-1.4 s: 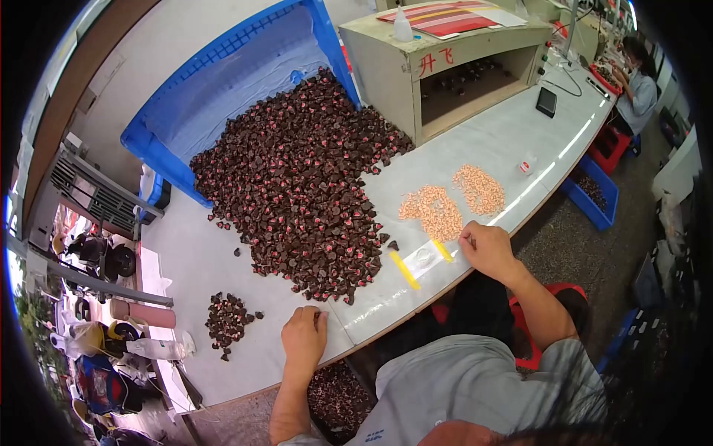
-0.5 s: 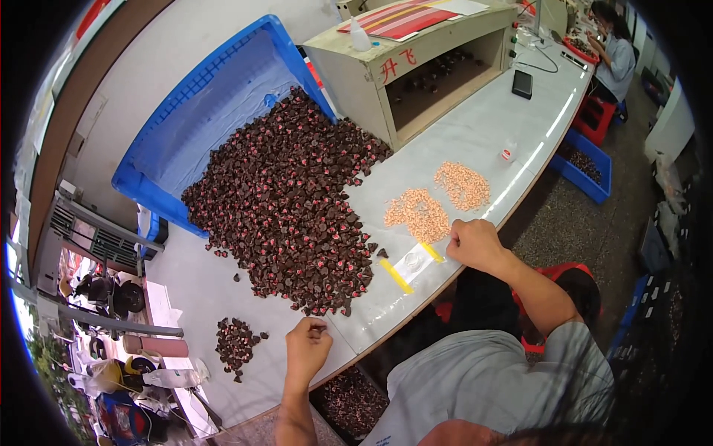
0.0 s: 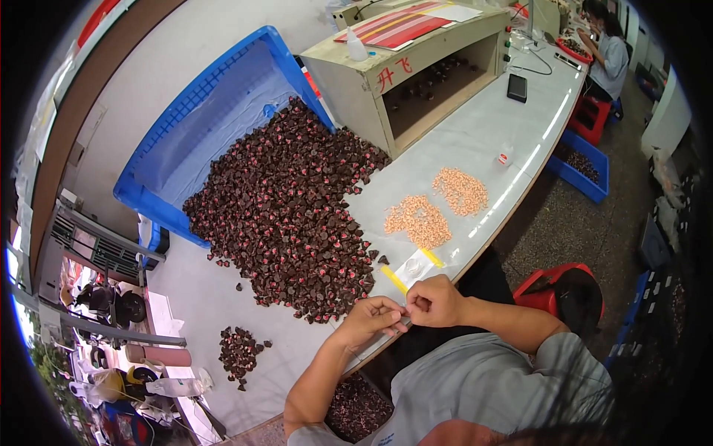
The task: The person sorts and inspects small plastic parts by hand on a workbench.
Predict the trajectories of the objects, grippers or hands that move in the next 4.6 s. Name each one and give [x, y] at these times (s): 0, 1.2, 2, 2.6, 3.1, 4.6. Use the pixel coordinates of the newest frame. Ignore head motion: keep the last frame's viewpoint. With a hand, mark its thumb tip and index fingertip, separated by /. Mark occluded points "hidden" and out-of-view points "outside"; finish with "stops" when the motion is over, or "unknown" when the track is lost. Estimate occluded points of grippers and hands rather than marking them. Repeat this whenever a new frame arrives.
left hand: [397, 314]/[402, 311] [404, 308]/[407, 306] [402, 306]/[406, 299] stops
right hand: [411, 306]/[415, 302] [409, 304]/[411, 300] [430, 260]/[434, 255] [409, 298]/[408, 294] [407, 302]/[408, 300] [476, 215]/[476, 212]

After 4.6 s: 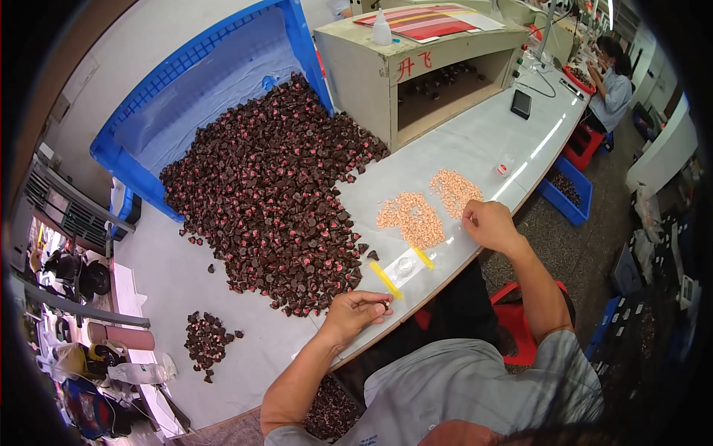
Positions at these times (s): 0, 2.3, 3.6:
right hand: [470, 220]/[469, 218] [409, 296]/[410, 290] [397, 300]/[398, 295]

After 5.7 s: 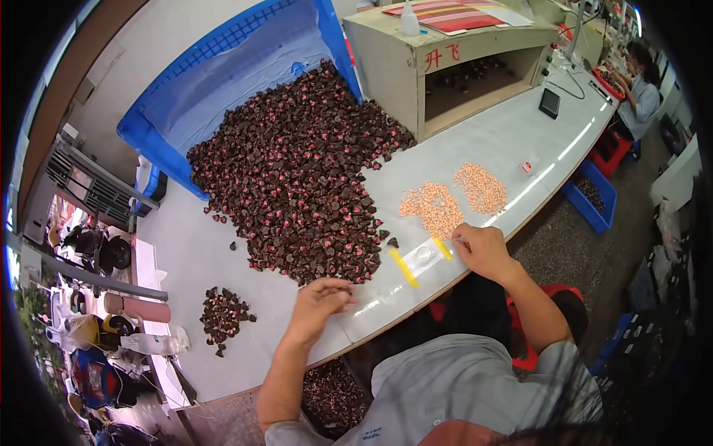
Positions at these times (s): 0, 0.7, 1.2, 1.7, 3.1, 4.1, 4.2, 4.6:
small dark brown plastic part: [350, 293] [403, 298] [403, 291] [405, 301] [405, 288] [403, 290] [401, 288] [396, 285]
left hand: [344, 294]/[344, 283] [399, 295]/[405, 292] [401, 294]/[404, 290] [404, 301]/[407, 299] [402, 291]/[408, 283] [398, 290]/[403, 283] [397, 290]/[402, 282] [393, 286]/[397, 278]
right hand: [459, 241]/[462, 237] [423, 287]/[427, 281] [411, 289]/[410, 282] [412, 299]/[412, 294] [441, 251]/[444, 247] [412, 288]/[416, 285] [418, 283]/[420, 280] [429, 300]/[432, 296]

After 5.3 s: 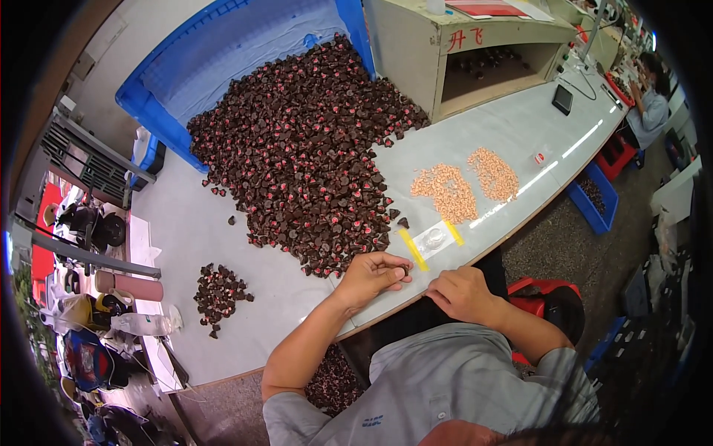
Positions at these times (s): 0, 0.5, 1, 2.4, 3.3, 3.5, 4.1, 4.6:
right hand: [432, 293]/[437, 289] [433, 289]/[437, 285] [432, 290]/[437, 286] [421, 281]/[422, 281] [411, 275]/[419, 274] [412, 271]/[419, 270] [517, 199]/[517, 199] [514, 211]/[509, 205]

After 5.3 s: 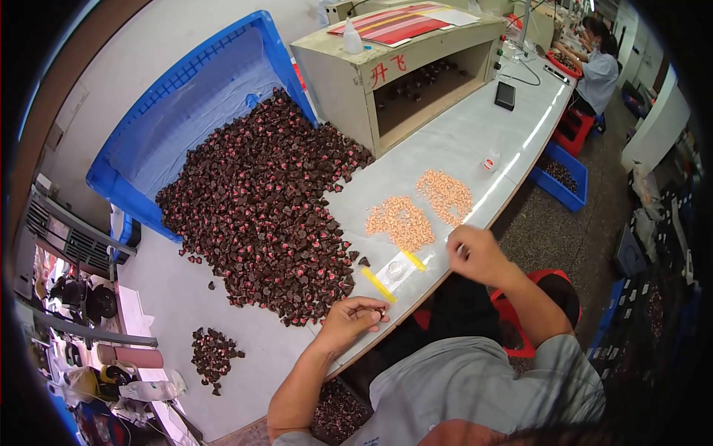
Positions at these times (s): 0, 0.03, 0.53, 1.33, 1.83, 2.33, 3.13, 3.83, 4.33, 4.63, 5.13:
tiny peach plastic piece: [449, 246] [439, 260] [421, 281] [391, 313] [405, 266] [400, 271] [379, 306] hidden hidden hidden hidden
left hand: [379, 315]/[383, 304] [380, 316]/[384, 305] [389, 310]/[393, 305] [389, 315]/[392, 316] [386, 312]/[391, 305] [380, 307]/[387, 299] [379, 310]/[385, 303] [272, 318]/[263, 304] [241, 337]/[230, 325] [255, 316]/[248, 307] [149, 379]/[145, 412]
right hand: [451, 254]/[455, 249] [442, 264]/[445, 259] [393, 307]/[390, 303] [397, 313]/[396, 308] [411, 265]/[412, 261] [407, 271]/[410, 267] [386, 304]/[389, 296] [424, 259]/[428, 255] [426, 254]/[431, 252] stops

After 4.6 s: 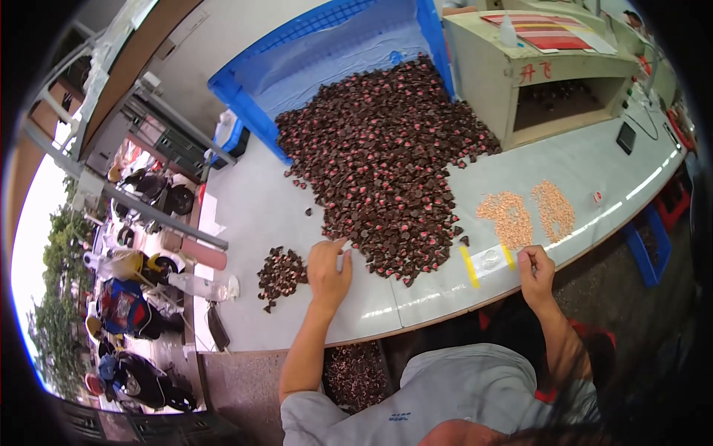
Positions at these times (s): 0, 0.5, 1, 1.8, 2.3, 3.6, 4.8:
clear plastic water bottle: [198, 287] [198, 287] [195, 280] [209, 334] stops
left hand: [345, 250]/[343, 239] [205, 272]/[183, 300] [199, 273]/[185, 287] [212, 327]/[192, 350] [398, 287]/[395, 276] [457, 285]/[460, 288] [461, 296]/[465, 294]
right hand: [522, 254]/[522, 255] [522, 254]/[521, 257] [524, 255]/[525, 257] [526, 256]/[526, 259] [525, 255]/[525, 259] [529, 254]/[529, 250] [472, 295]/[473, 289]

